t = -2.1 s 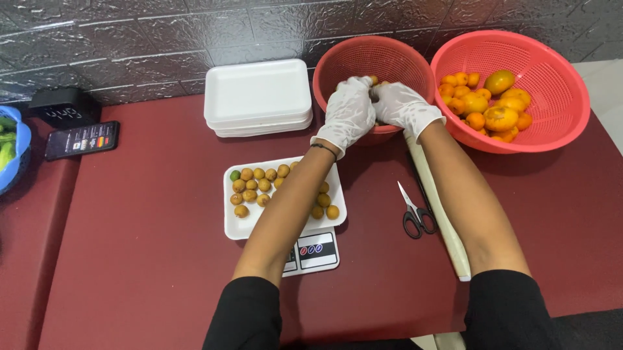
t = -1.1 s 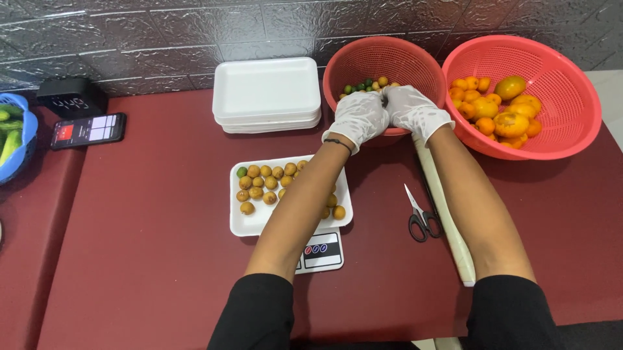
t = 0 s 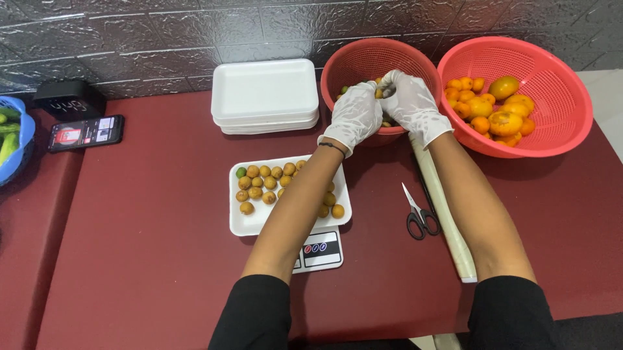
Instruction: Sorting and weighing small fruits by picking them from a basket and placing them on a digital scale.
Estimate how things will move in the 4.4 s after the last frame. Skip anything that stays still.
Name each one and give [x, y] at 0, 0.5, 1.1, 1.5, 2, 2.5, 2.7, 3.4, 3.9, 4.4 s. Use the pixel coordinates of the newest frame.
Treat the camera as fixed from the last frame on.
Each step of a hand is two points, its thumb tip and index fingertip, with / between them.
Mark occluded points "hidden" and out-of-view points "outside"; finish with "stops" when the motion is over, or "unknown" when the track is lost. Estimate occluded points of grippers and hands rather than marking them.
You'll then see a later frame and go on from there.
small round yellow-brown fruit: [379, 93] [377, 86] [336, 111] [297, 150] [249, 183] [239, 206] [247, 215] [254, 212] [254, 213] hidden
left hand: [377, 102]/[375, 92] [369, 97]/[376, 80] [338, 119]/[335, 104] [296, 160]/[296, 141] [248, 195]/[250, 176] [235, 218]/[236, 200] [241, 228]/[244, 211] [247, 225]/[247, 209] [259, 221]/[258, 205] [258, 217]/[261, 198]
right hand: [377, 104]/[380, 94] [380, 97]/[378, 84] [335, 125]/[334, 100] [310, 158]/[299, 134] [270, 189]/[260, 175] [251, 212]/[234, 208] [258, 209]/[239, 206] [269, 202]/[264, 192] [273, 202]/[274, 192] [276, 200]/[272, 195]

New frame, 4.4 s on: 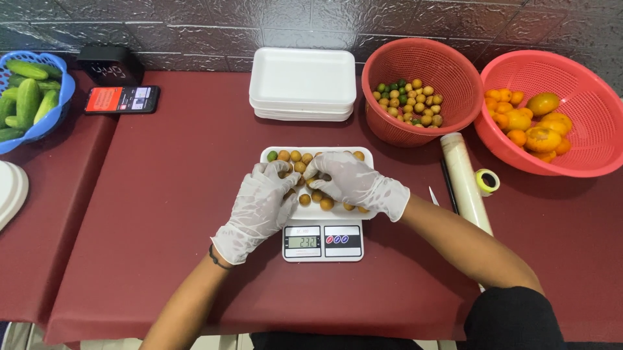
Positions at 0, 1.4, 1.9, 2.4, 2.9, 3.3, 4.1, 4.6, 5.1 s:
left hand: [293, 198]/[298, 181] [295, 201]/[299, 193] [301, 206]/[298, 196] [307, 203]/[303, 192] [309, 206]/[306, 192] [311, 208]/[308, 192] [310, 200]/[306, 185] [352, 164]/[353, 144] [427, 90]/[436, 78]
right hand: [314, 184]/[310, 179] [317, 191]/[314, 181] [314, 181]/[319, 170] [327, 213]/[325, 186] [325, 198]/[327, 177] [330, 197]/[331, 178] [374, 189]/[374, 173] [441, 143]/[445, 126] [447, 77]/[443, 67]

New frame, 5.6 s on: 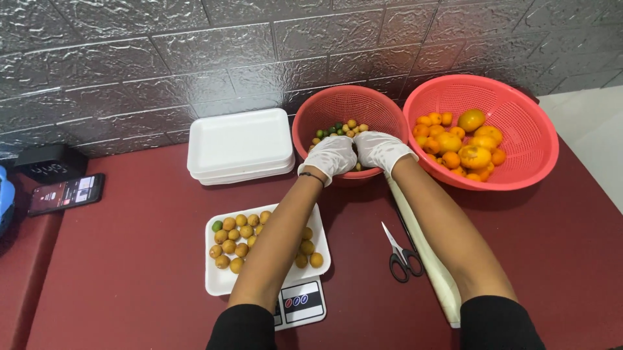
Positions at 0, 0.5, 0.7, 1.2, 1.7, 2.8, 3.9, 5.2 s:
left hand: [353, 152]/[351, 153] [354, 153]/[352, 154] [352, 151]/[352, 154] [351, 150]/[352, 152] [352, 145]/[353, 144] [296, 180]/[296, 168] [259, 254]/[262, 241] [341, 152]/[342, 137]
right hand: [352, 126]/[347, 119] [354, 136]/[351, 129] [355, 139]/[352, 133] [357, 147]/[355, 143] [354, 150]/[355, 145] [288, 191]/[283, 175] [283, 250]/[283, 239] [353, 131]/[352, 123]

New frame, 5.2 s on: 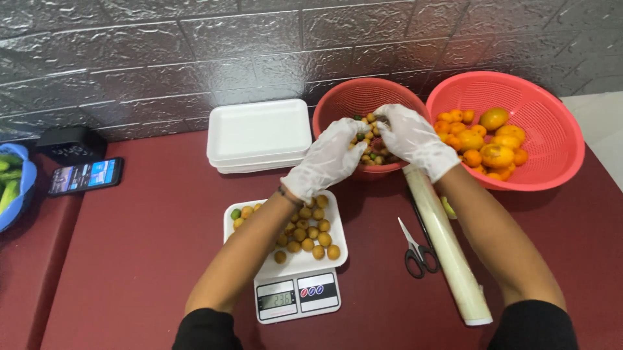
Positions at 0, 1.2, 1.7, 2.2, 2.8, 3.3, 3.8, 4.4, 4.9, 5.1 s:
small round yellow-brown fruit: hidden hidden [337, 142] [249, 238] [227, 278] [220, 281] [230, 275] [231, 275] [227, 273] [219, 279]
left hand: [364, 145]/[366, 130] [372, 147]/[375, 142] [348, 140]/[352, 121] [271, 231]/[279, 210] [219, 289]/[218, 271] [214, 294]/[215, 277] [210, 295]/[211, 278] [209, 293]/[211, 275] [209, 295]/[214, 273] [213, 294]/[218, 276]
right hand: [376, 124]/[375, 116] [370, 142]/[376, 138] [357, 144]/[356, 125] [289, 230]/[280, 216] [223, 285]/[229, 269] [216, 291]/[224, 274] [228, 285]/[229, 268] [237, 280]/[231, 269] [217, 286]/[227, 270] [218, 283]/[221, 272]

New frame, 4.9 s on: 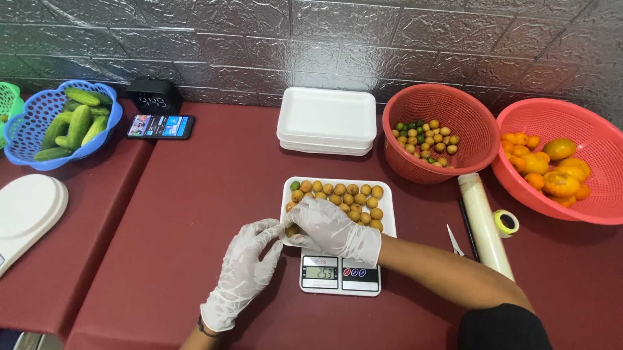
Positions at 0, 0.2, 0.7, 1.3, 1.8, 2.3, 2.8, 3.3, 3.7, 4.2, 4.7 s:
left hand: [278, 244]/[284, 226] [282, 244]/[287, 229] [285, 242]/[285, 224] [289, 239]/[286, 222] [288, 234]/[284, 222] [288, 232]/[284, 219] [288, 237]/[285, 219] [290, 234]/[287, 215] [315, 222]/[311, 203] [375, 210]/[375, 191] [422, 182]/[426, 163]
right hand: [282, 240]/[290, 229] [290, 234]/[291, 226] [301, 230]/[294, 218] [296, 216]/[311, 225] [313, 218]/[298, 210] [308, 234]/[301, 216] [308, 230]/[302, 213] [320, 223]/[315, 208] [346, 220]/[338, 203] [403, 215]/[396, 200] [444, 193]/[437, 176]

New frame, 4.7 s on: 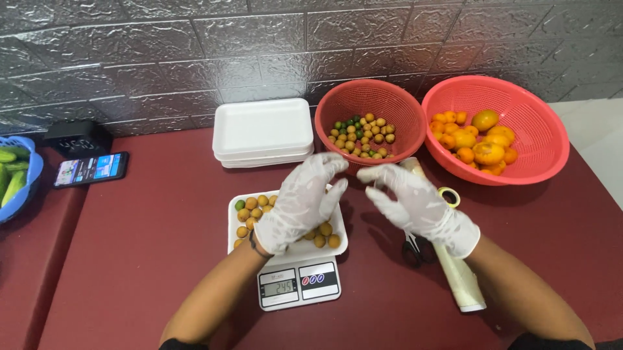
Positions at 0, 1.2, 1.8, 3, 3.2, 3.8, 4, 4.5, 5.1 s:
small round yellow-brown fruit: hidden hidden hidden [368, 121] [363, 122] [312, 151] [294, 169] [250, 225] [238, 257]
left hand: [347, 182]/[348, 162] [370, 140]/[358, 143] [366, 139]/[359, 139] [365, 125]/[364, 119] [361, 127]/[359, 119] [313, 157]/[310, 147] [294, 176]/[292, 167] [244, 234]/[244, 222] [236, 267]/[232, 259]
right hand: [366, 189]/[356, 175] [366, 151]/[371, 149] [371, 146]/[372, 145] [370, 127]/[368, 112] [365, 126]/[365, 110] [315, 158]/[312, 142] [297, 175]/[290, 161] [260, 221]/[248, 211] [242, 246]/[221, 237]

